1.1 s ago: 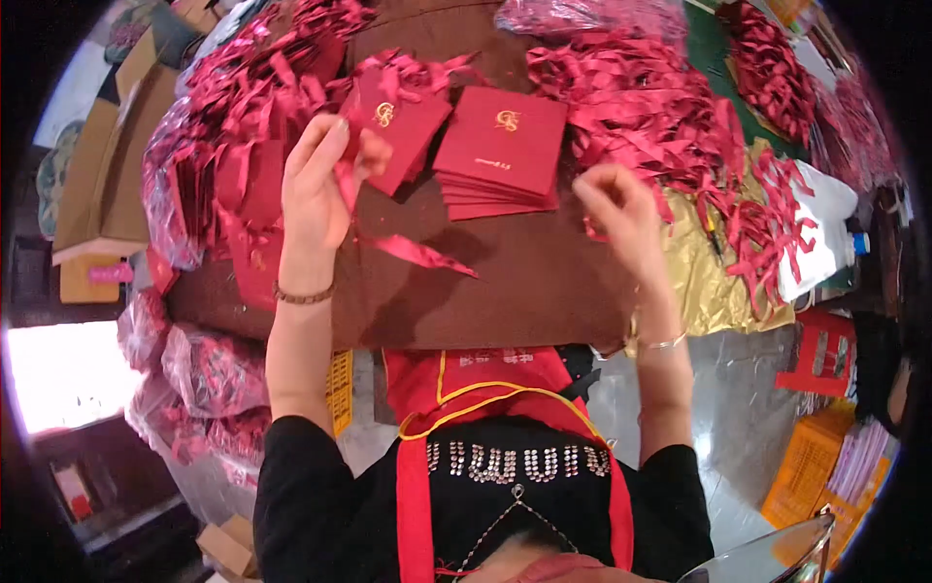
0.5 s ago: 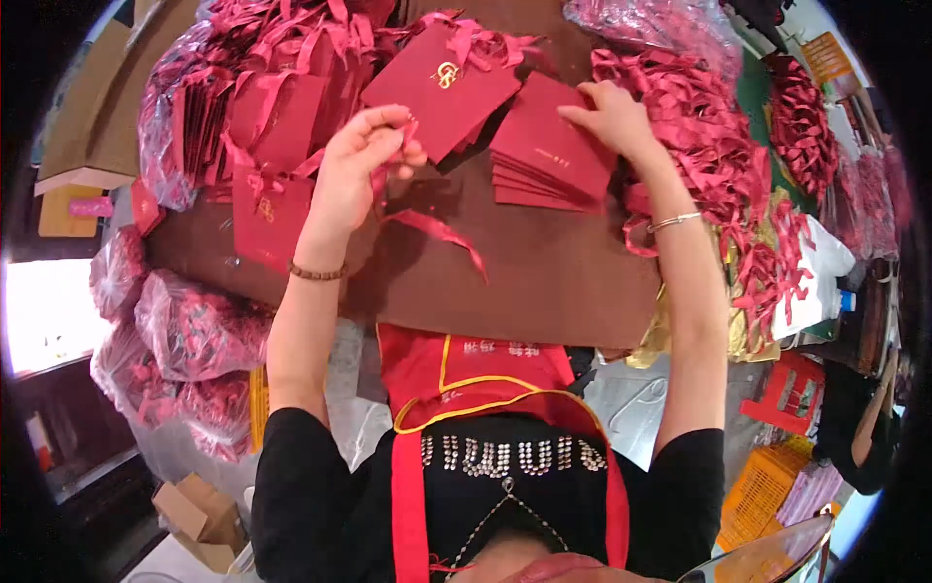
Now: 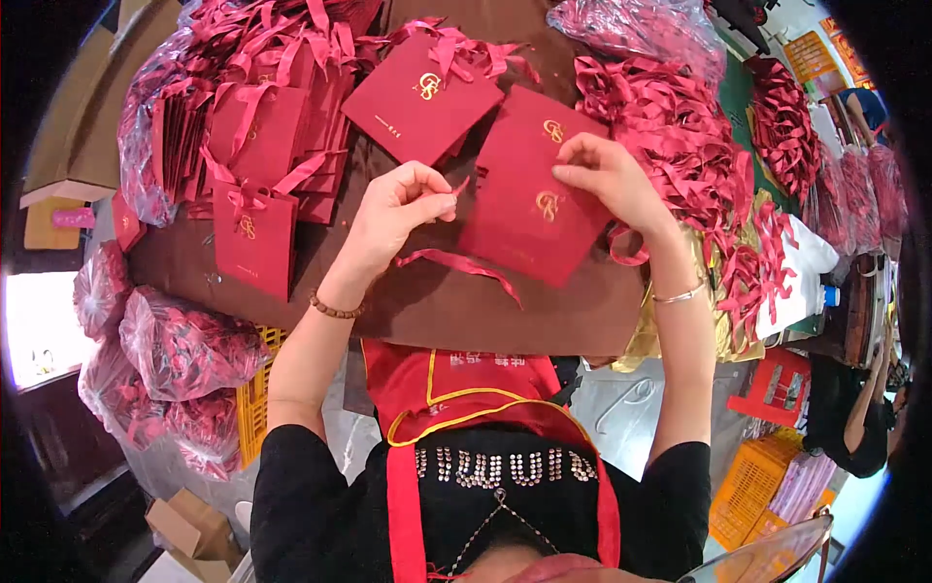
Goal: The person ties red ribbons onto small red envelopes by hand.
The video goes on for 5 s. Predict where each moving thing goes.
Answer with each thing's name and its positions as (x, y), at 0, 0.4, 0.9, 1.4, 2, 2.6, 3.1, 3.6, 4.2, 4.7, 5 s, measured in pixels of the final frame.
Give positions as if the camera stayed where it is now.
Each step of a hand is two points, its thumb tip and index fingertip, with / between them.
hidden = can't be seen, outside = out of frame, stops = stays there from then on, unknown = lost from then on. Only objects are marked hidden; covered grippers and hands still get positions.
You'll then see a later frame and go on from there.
small red envelope with gold logo: (533, 219) (524, 279) (514, 293) (510, 302) (512, 311) (513, 326) (521, 328) (513, 312) (516, 287) (498, 291) (515, 283)
red satin ribbon: (412, 255) (447, 295) (425, 326) hidden hidden hidden (471, 314) (467, 288) (481, 248) (472, 260) (483, 297)
left hand: (444, 196)/(450, 188) (495, 237)/(500, 219) (482, 249)/(483, 235) (501, 250)/(501, 243) (502, 258)/(505, 254) (522, 264)/(521, 254) (500, 283)/(504, 278) (512, 200)/(506, 203) (459, 305)/(458, 245) (445, 293)/(451, 258) (446, 314)/(472, 279)
right hand: (557, 173)/(560, 164) (549, 232)/(559, 223) (539, 252)/(528, 236) (530, 259)/(516, 244) (529, 265)/(517, 247) (533, 282)/(517, 262) (525, 300)/(514, 285) (518, 285)/(508, 269) (575, 243)/(581, 217) (526, 280)/(542, 233) (533, 271)/(547, 232)

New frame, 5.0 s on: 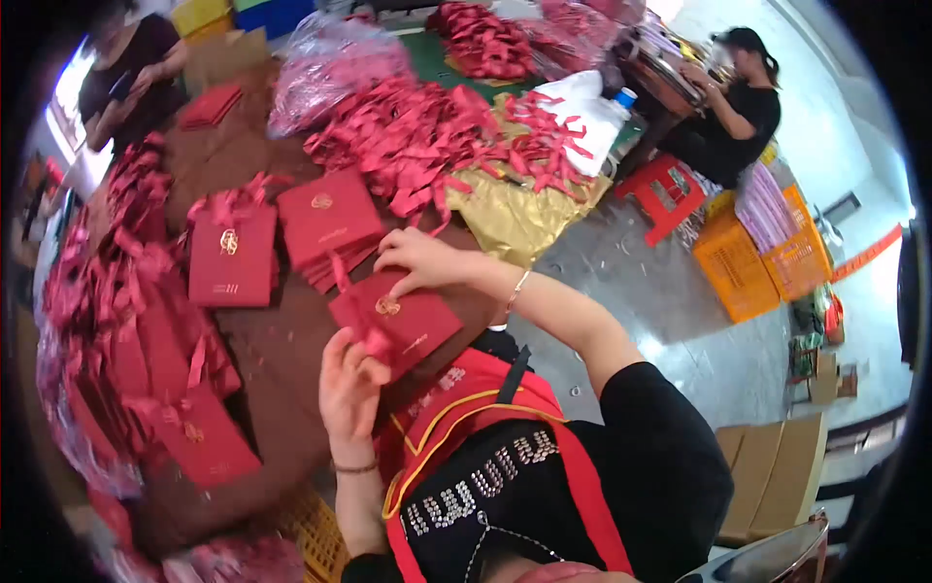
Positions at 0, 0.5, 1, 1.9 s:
red satin ribbon: (368, 334) (335, 340) (340, 339) (333, 351)
left hand: (357, 366)/(353, 330) (304, 357)/(291, 335) (280, 323)/(250, 327) (265, 358)/(251, 344)

